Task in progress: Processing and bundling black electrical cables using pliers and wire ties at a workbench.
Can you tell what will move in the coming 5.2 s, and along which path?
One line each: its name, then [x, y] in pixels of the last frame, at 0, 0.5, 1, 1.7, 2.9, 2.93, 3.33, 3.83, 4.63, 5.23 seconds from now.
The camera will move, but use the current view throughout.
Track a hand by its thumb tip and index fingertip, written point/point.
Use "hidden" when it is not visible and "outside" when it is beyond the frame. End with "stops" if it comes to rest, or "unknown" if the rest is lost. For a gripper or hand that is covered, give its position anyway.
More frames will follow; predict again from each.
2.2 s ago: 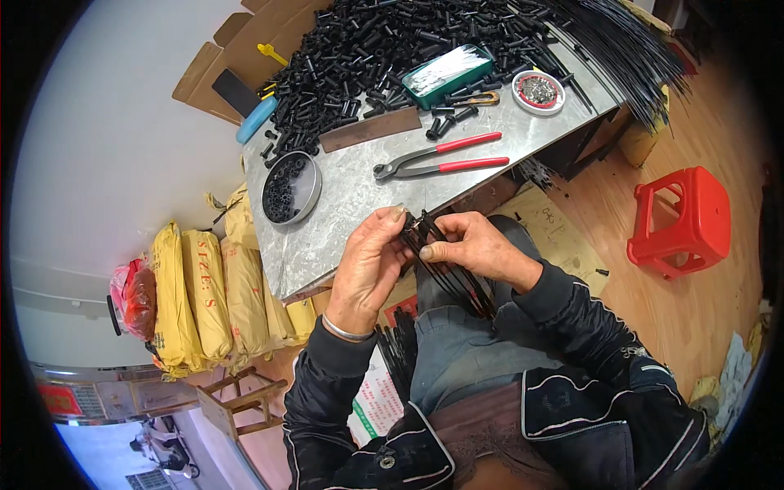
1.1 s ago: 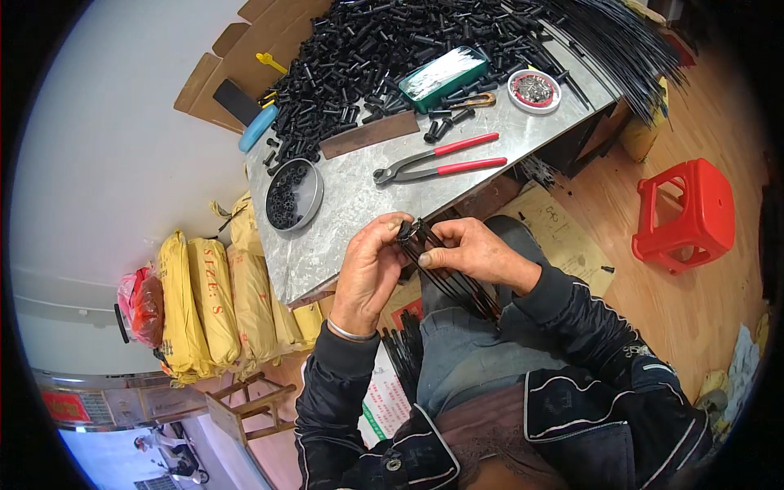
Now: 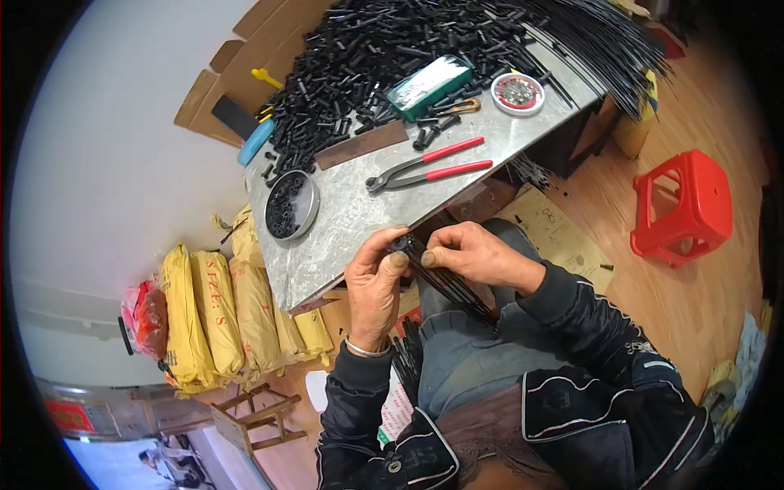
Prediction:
bundle of black rods with end cap: [446, 282] [458, 306] [456, 315] [447, 296] [434, 304] [430, 305] [438, 310] [421, 327] [425, 316] [465, 309]
red-handled pliers: [423, 168] [423, 168] [423, 168] [423, 168] [423, 168] [423, 168] [423, 168] [426, 167] [446, 230] [473, 270]
left hand: [404, 252]/[401, 227] [446, 287]/[450, 259] [441, 308]/[454, 272] [421, 256]/[407, 247] [388, 280]/[406, 277] [381, 280]/[403, 276] [378, 266]/[421, 273] [347, 289]/[404, 275] [351, 276]/[402, 266] [392, 259]/[429, 257]
right hand: [426, 258]/[436, 267] [466, 282]/[463, 279] [457, 301]/[461, 299] [428, 274]/[443, 276] [438, 269]/[439, 262] [437, 264]/[435, 252] [428, 263]/[432, 251] [441, 172]/[443, 160] [484, 211]/[474, 208] [502, 296]/[492, 269]

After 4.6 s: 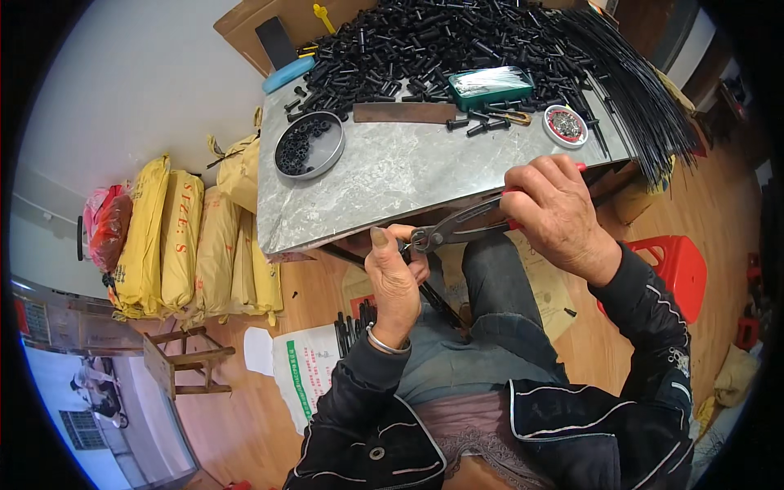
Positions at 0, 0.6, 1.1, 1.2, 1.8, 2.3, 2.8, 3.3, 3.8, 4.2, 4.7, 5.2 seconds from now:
bundle of black rods with end cap: [432, 298] [469, 302] [461, 309] [459, 309] [464, 311] [460, 291] [455, 303] [456, 301] [455, 296] [447, 291] [443, 304] [446, 304]
red-handled pliers: [484, 217] [487, 266] [472, 263] [473, 267] [496, 304] [482, 292] [503, 292] [489, 301] [564, 110] [550, 111] [554, 111] [561, 96]
left hand: [371, 232]/[420, 240] [422, 228]/[448, 239] [399, 233]/[429, 247] [390, 233]/[428, 247] [404, 232]/[435, 250] [423, 251]/[440, 259] [423, 231]/[460, 262] [419, 228]/[454, 256] [404, 228]/[440, 254] [400, 233]/[436, 255] [418, 232]/[454, 258] [426, 240]/[461, 258]
right hand: [521, 213]/[519, 206] [506, 299]/[502, 271] [498, 300]/[499, 277] [495, 298]/[499, 286] [502, 322]/[511, 333] [499, 322]/[511, 324] [514, 319]/[498, 318] [491, 321]/[502, 350] [578, 128]/[576, 123] [566, 122]/[567, 117] [574, 120]/[578, 118] [582, 114]/[583, 110]

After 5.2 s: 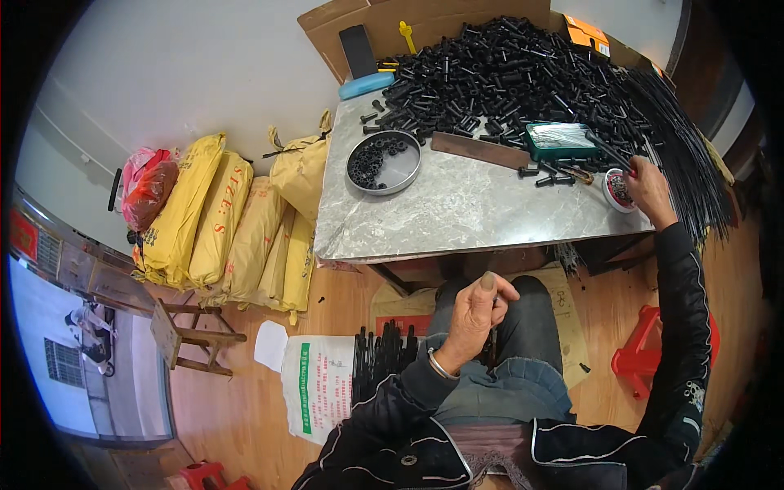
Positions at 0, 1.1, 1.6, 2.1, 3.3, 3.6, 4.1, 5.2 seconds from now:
bundle of black rods with end cap: [491, 337] [475, 336] [473, 334] [474, 333] [474, 333] [476, 334] [481, 335] [499, 328]
red-handled pliers: [615, 156] [508, 249] [504, 253] [500, 262] [508, 265] [512, 272] [529, 269] [544, 268]
left hand: [486, 275]/[511, 296] [454, 294]/[477, 272] [437, 287]/[465, 262] [444, 286]/[469, 261] [448, 286]/[476, 263] [457, 289]/[479, 262] [451, 284]/[487, 272] [485, 293]/[500, 277]
right hand: [632, 175]/[633, 171] [475, 266]/[473, 272] [481, 272]/[473, 282] [479, 280]/[473, 291] [481, 282]/[473, 287] [484, 287]/[478, 288] [498, 283]/[491, 295] [525, 273]/[521, 299]

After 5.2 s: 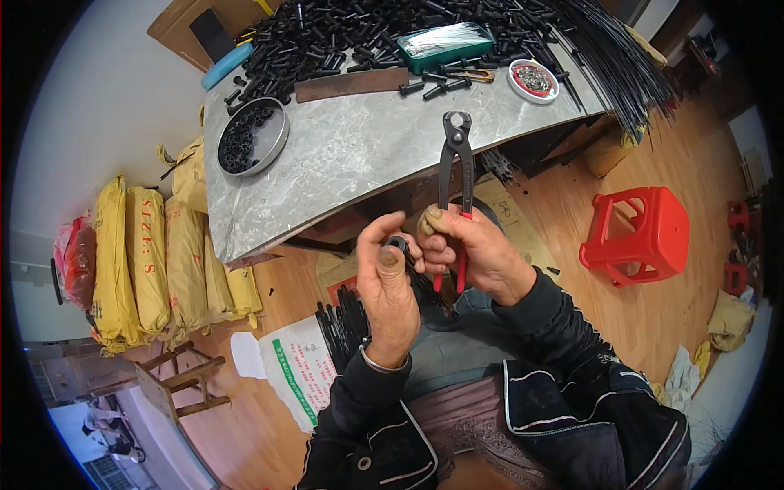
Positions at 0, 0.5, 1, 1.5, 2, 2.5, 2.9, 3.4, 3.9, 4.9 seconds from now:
bundle of black rods with end cap: [420, 282] [430, 270] [369, 267] [385, 265] [403, 272] [409, 279] [439, 299] [430, 293] [407, 286] [452, 265]
red-handled pliers: [456, 194] [464, 194] [437, 290] [467, 292] [486, 296] [477, 295] [479, 306] [473, 272] [480, 298] [543, 61]
left hand: [385, 249]/[405, 220] [374, 234]/[405, 229] [313, 230]/[370, 254] [330, 233]/[390, 259] [356, 229]/[405, 268] [357, 232]/[411, 276] [402, 239]/[437, 244] [366, 219]/[421, 244] [323, 229]/[389, 244] [404, 231]/[432, 218]
right hand: [433, 207]/[438, 238] [439, 219]/[431, 232] [456, 321]/[436, 319] [484, 326]/[448, 317] [504, 326]/[477, 326] [490, 326]/[478, 337] [504, 314]/[498, 355] [499, 318]/[485, 273] [505, 312]/[473, 322] [548, 82]/[558, 84]

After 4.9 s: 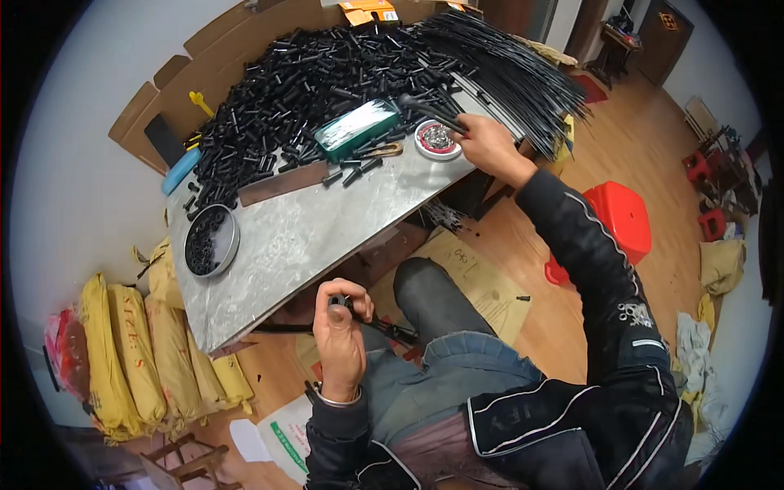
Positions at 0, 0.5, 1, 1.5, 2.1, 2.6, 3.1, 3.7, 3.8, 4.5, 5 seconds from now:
bundle of black rods with end cap: [380, 326] [370, 322] [372, 323] [366, 336] [376, 357] [368, 354] [365, 357] [367, 360] [367, 359] [367, 368] [376, 365]
red-handled pliers: [443, 116] [415, 125] [418, 114] [371, 238] [368, 250] [358, 257] [359, 280] [369, 283] [371, 287] [422, 341] [431, 335]
left hand: [330, 308]/[359, 291] [317, 298]/[350, 286] [325, 298]/[356, 287] [323, 315]/[340, 277] [347, 332]/[341, 284] [315, 334]/[329, 288] [314, 329]/[327, 289] [322, 328]/[335, 291] [324, 327]/[336, 291] [306, 306]/[366, 318] [318, 301]/[369, 314]
right hand: [451, 135]/[462, 132] [438, 133]/[438, 130] [436, 127]/[442, 123] [366, 276]/[373, 288] [345, 277]/[351, 288] [340, 284]/[342, 290] [339, 311]/[341, 317] [345, 318]/[347, 319] [345, 320]/[347, 319] [428, 369]/[412, 368] [432, 364]/[417, 355]

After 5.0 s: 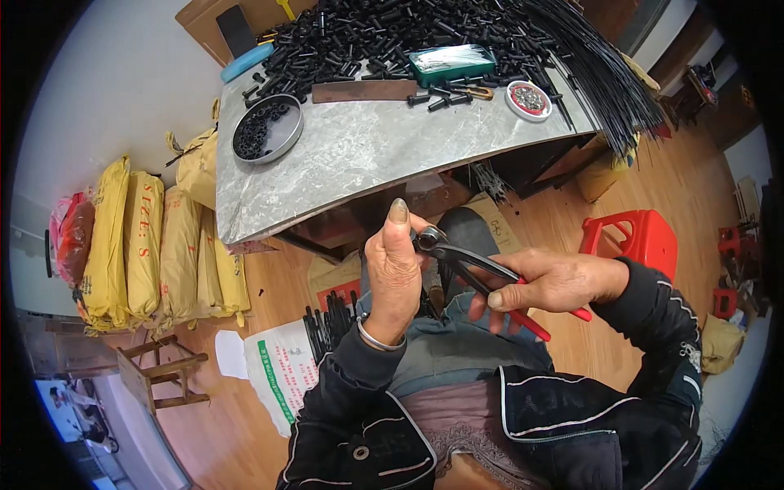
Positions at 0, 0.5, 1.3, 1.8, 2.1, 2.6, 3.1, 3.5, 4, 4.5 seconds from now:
bundle of black rods with end cap: [428, 292] [428, 285] [428, 286] [430, 285] [423, 281] [433, 269] [437, 250] [451, 252] [459, 288] [464, 318]
red-handled pliers: [492, 276] [491, 263] [473, 273] [469, 269] [485, 259] [535, 82] [513, 81] [524, 61] [513, 167] [507, 220]
left hand: [391, 203]/[433, 237] [396, 203]/[433, 238] [389, 199]/[436, 236] [392, 198]/[440, 235] [382, 197]/[434, 225] [372, 196]/[402, 230] [378, 187]/[415, 214] [405, 209]/[435, 215] [421, 248]/[435, 215] [448, 279]/[446, 228]
right hand: [488, 305]/[467, 294] [495, 295]/[494, 286] [471, 296]/[455, 296] [466, 294]/[448, 289] [490, 280]/[464, 275] [537, 97]/[543, 97] [524, 98]/[528, 94] [529, 83]/[533, 83] [497, 160]/[493, 177] [480, 226]/[476, 256]

